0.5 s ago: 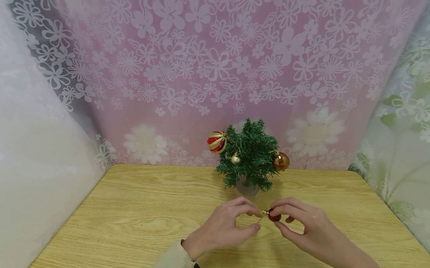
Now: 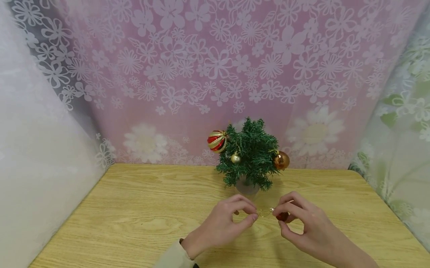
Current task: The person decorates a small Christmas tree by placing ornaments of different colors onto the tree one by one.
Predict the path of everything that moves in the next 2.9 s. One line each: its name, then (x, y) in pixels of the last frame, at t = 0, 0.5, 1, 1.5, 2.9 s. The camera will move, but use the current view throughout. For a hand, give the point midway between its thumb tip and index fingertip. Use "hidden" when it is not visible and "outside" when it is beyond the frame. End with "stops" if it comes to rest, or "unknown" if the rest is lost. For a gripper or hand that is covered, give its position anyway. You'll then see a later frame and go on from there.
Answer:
small red ball ornament: (282, 215) (288, 222) (282, 233) (256, 218) (259, 190)
left hand: (262, 216) (260, 211) (261, 210) (256, 201) (257, 171)
right hand: (279, 220) (273, 216) (273, 215) (272, 202) (271, 173)

